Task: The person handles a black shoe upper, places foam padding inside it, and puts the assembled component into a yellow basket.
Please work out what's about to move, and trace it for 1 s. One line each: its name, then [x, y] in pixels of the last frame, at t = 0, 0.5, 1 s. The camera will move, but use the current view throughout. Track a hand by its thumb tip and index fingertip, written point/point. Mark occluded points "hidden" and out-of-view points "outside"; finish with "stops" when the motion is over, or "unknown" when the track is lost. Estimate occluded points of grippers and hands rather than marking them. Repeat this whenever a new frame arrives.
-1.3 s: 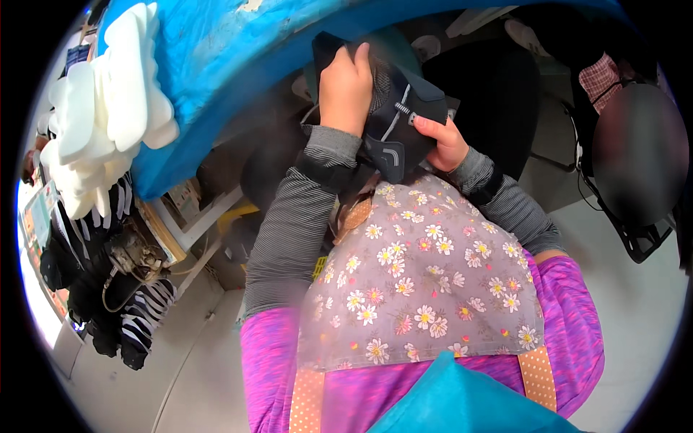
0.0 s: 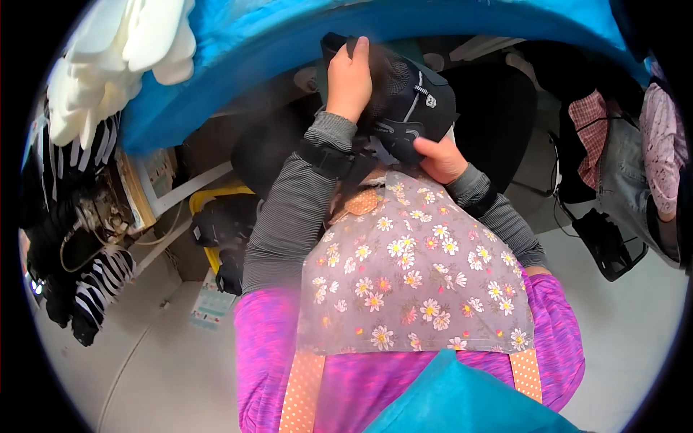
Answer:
black shoe upper: [398, 100] [393, 85] [389, 82]
left hand: [363, 40]/[366, 50] [367, 37]/[354, 33] [306, 83]/[339, 87]
right hand: [424, 133]/[402, 113] [422, 122]/[410, 107] [426, 117]/[414, 104]

